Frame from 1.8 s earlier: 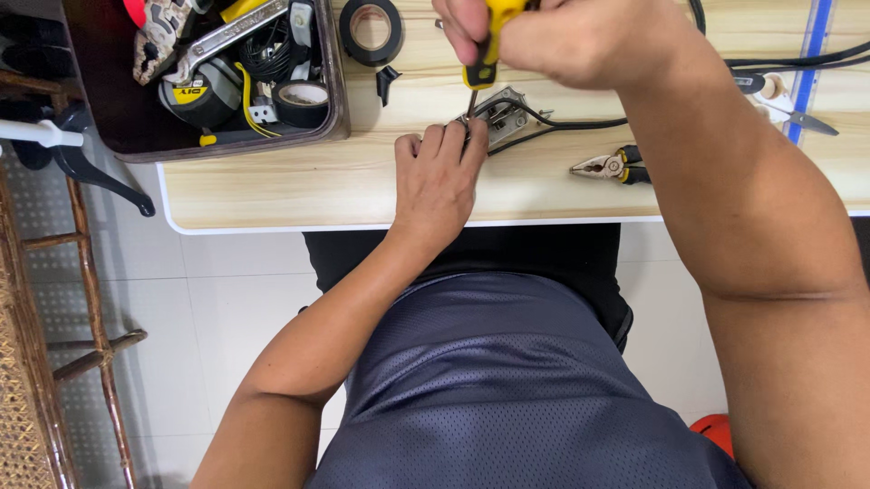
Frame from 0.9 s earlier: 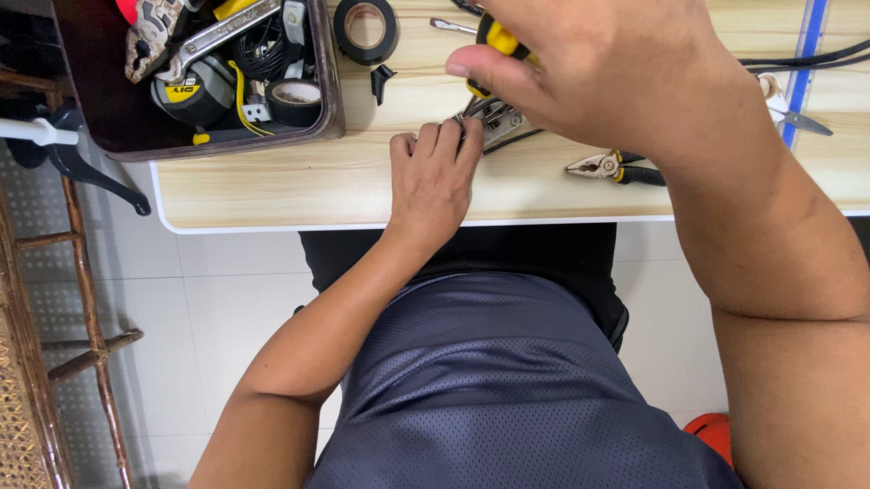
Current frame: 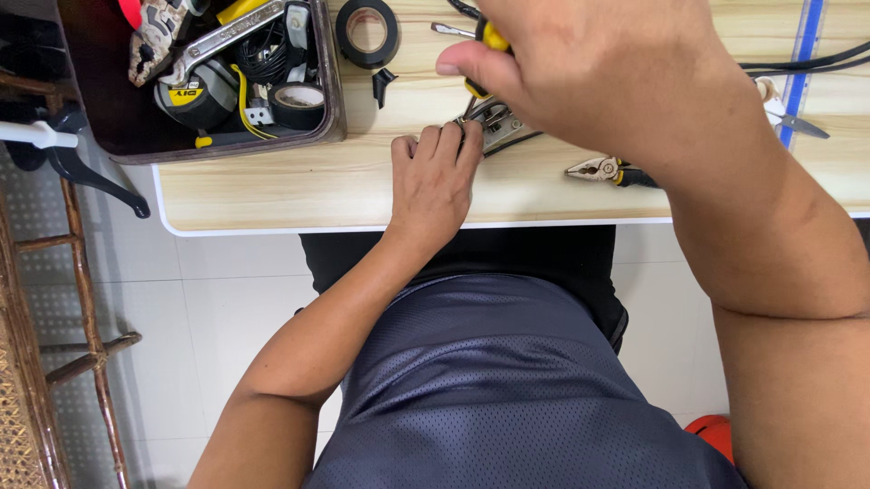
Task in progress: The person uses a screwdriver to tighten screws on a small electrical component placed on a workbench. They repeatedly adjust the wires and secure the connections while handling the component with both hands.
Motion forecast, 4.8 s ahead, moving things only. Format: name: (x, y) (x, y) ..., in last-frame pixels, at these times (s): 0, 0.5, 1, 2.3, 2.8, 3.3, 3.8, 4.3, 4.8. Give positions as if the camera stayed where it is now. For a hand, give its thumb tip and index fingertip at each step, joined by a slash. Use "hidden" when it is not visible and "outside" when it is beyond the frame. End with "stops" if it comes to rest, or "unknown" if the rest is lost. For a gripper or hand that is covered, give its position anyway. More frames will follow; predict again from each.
yellow and black screwdriver: (489, 43) (487, 46) (483, 80) (481, 19) (484, 11) (493, 12) (500, 9) (492, 54) (489, 60)
small electrical socket component: (492, 126) (492, 129) (489, 128) (484, 137) (479, 135) (469, 139) (477, 137) (472, 135) (479, 130)
left hand: (472, 155)/(474, 123) (475, 155)/(475, 124) (481, 158)/(472, 123) (476, 122)/(451, 103) (457, 117)/(447, 111) (464, 119)/(445, 113) (460, 119)/(451, 110) (446, 109)/(443, 103) (449, 159)/(462, 123)
right hand: (480, 62)/(514, 22) (453, 63)/(499, 9) (500, 41)/outside (516, 36)/(512, 7) (514, 34)/(520, 11) (517, 31)/(538, 16) (500, 22)/(534, 16) (504, 18)/(538, 9) (530, 16)/(542, 5)

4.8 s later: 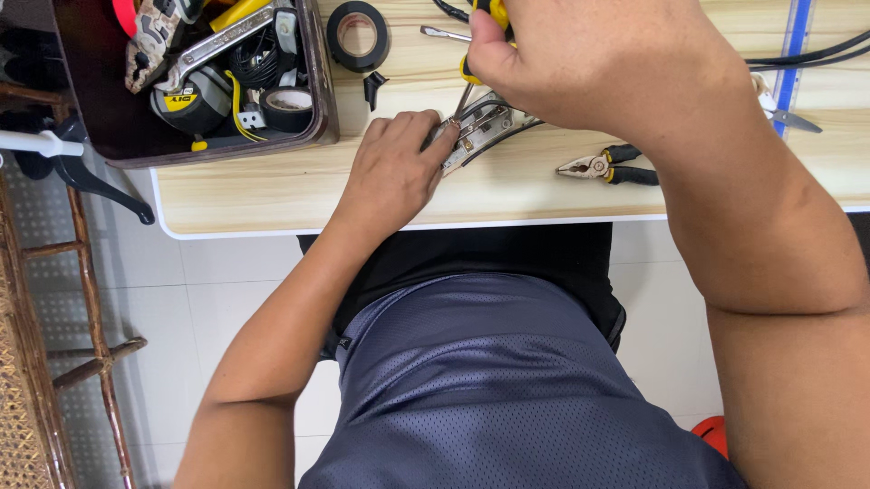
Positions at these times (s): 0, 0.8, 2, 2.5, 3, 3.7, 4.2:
yellow and black screwdriver: (473, 65) (476, 41) (454, 79) (471, 57) (453, 30) (455, 22) (462, 24)
left hand: (441, 162)/(454, 126) (456, 169)/(463, 134) (459, 173)/(462, 136) (457, 154)/(453, 114) stops
right hand: (511, 22)/(523, 11) (452, 60)/(494, 13) (440, 97)/(448, 49) (483, 52)/(488, 10) (455, 35)/outside (469, 41)/outside (467, 36)/outside

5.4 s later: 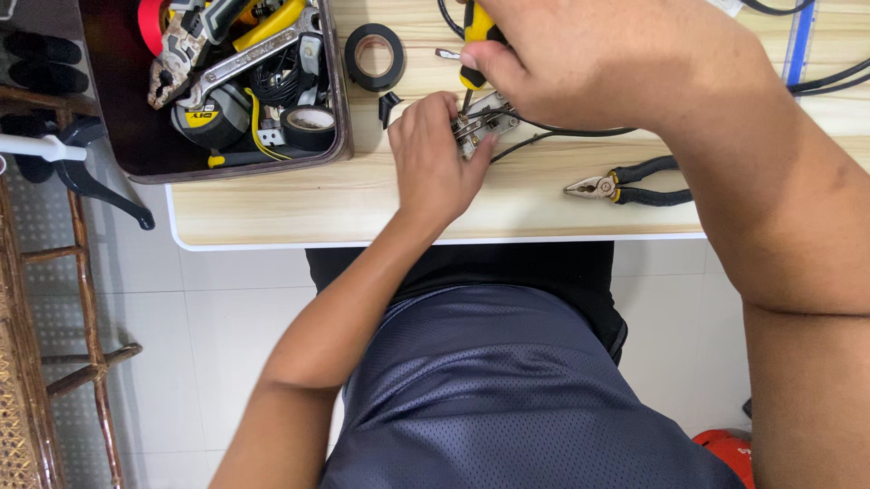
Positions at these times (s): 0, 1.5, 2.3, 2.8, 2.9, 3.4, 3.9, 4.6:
yellow and black screwdriver: (476, 41) (481, 45) (481, 52) (475, 65) (481, 56) (469, 64) (470, 70) (475, 61)
left hand: (489, 137)/(459, 101) (481, 99)/(469, 75) (483, 99)/(465, 79) (479, 101)/(463, 78) (480, 103)/(463, 78) (483, 100)/(463, 81) (474, 106)/(462, 82) (484, 159)/(451, 83)
right hand: (472, 53)/(500, 28) (472, 68)/(508, 21) (490, 63)/(493, 13) (474, 85)/(466, 17) (469, 87)/(481, 23) (478, 71)/outside (481, 99)/(463, 31) (477, 79)/(464, 23)

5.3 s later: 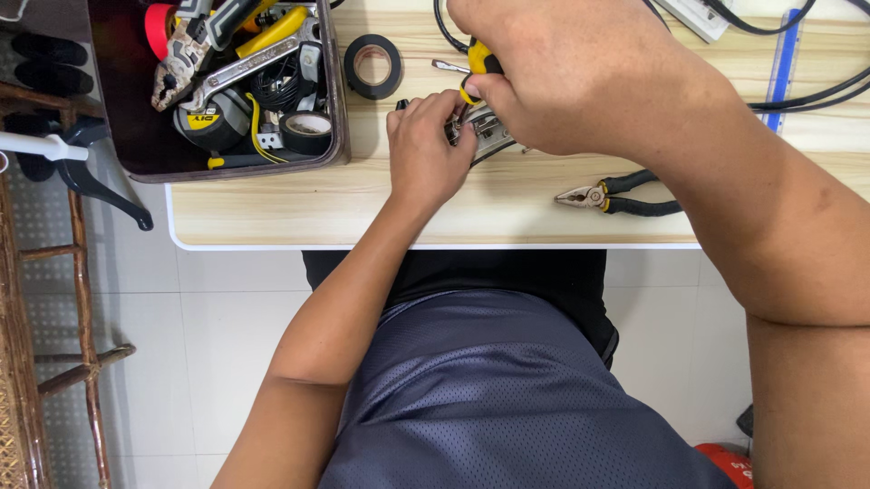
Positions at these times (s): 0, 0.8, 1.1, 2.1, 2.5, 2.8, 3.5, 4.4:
yellow and black screwdriver: (480, 65) (483, 66) (487, 54) (483, 65) (479, 64) (468, 100) (474, 87) (464, 84)
left hand: (469, 127)/(463, 112) (468, 121)/(459, 89) (467, 121)/(456, 85) (470, 121)/(452, 89) (469, 118)/(453, 94) (469, 123)/(454, 105) stops
right hand: (482, 78)/(483, 41) (490, 95)/(487, 27) (464, 80)/outside (488, 83)/(483, 30) (490, 79)/(484, 22) (499, 71)/(503, 70) (488, 101)/(495, 35) (479, 100)/(463, 40)

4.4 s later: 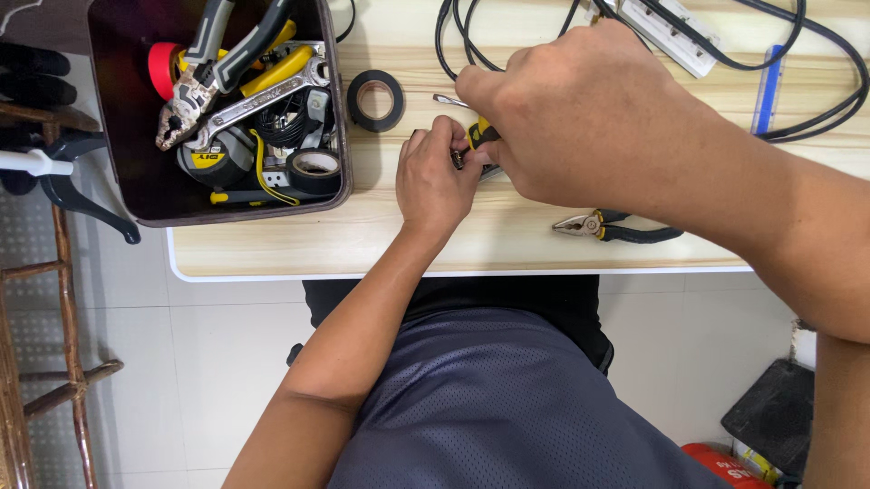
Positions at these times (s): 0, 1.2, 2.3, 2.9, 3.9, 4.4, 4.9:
yellow and black screwdriver: (481, 132) (587, 85) (560, 185) stops
small electrical socket component: (483, 166) (483, 158) (498, 157) (493, 160) (488, 160) stops
left hand: (484, 156)/(462, 142) (484, 185)/(466, 125) (490, 178)/(487, 153) (484, 183)/(477, 135) (486, 183)/(472, 139) (486, 179)/(470, 141) (485, 178)/(467, 147)
right hand: (494, 146)/(481, 92) (610, 104)/(623, 64) (572, 199)/(580, 173) (562, 191)/(580, 158) (560, 194)/(578, 145) stops

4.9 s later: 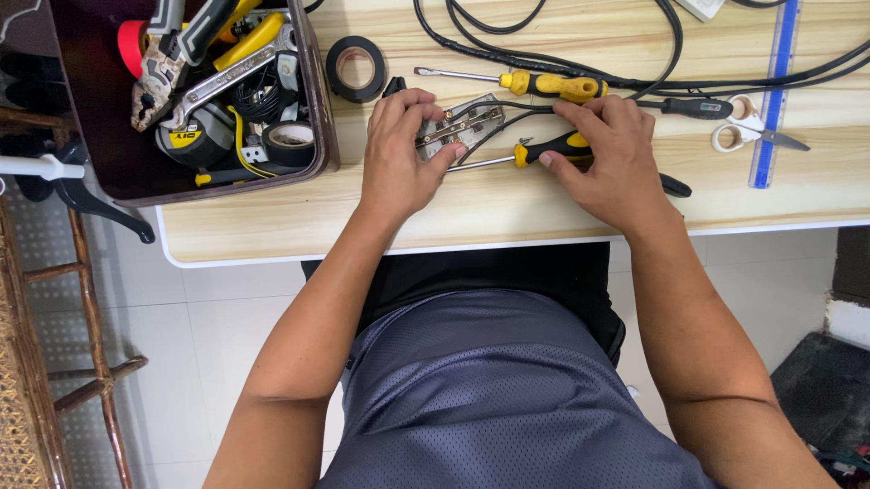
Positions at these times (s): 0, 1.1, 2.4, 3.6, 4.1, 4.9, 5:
yellow and black screwdriver: (540, 152) (540, 155) (506, 157) (506, 157) (506, 157) (568, 136) (583, 124)
black electrical cord: (536, 110) (536, 110) (480, 138) (478, 127) (489, 139) (530, 110) (530, 110)
left hand: (463, 152)/(440, 119) (463, 149)/(463, 106) (419, 126)/(428, 116) (456, 148)/(453, 131) (454, 145)/(469, 133) (440, 142)/(452, 126) (445, 143)/(451, 123)
right hand: (543, 162)/(556, 110) (542, 169)/(553, 120) (500, 139)/(488, 129) (491, 122)/(485, 121) (502, 134)/(498, 130) (590, 146)/(594, 110) (612, 135)/(618, 102)

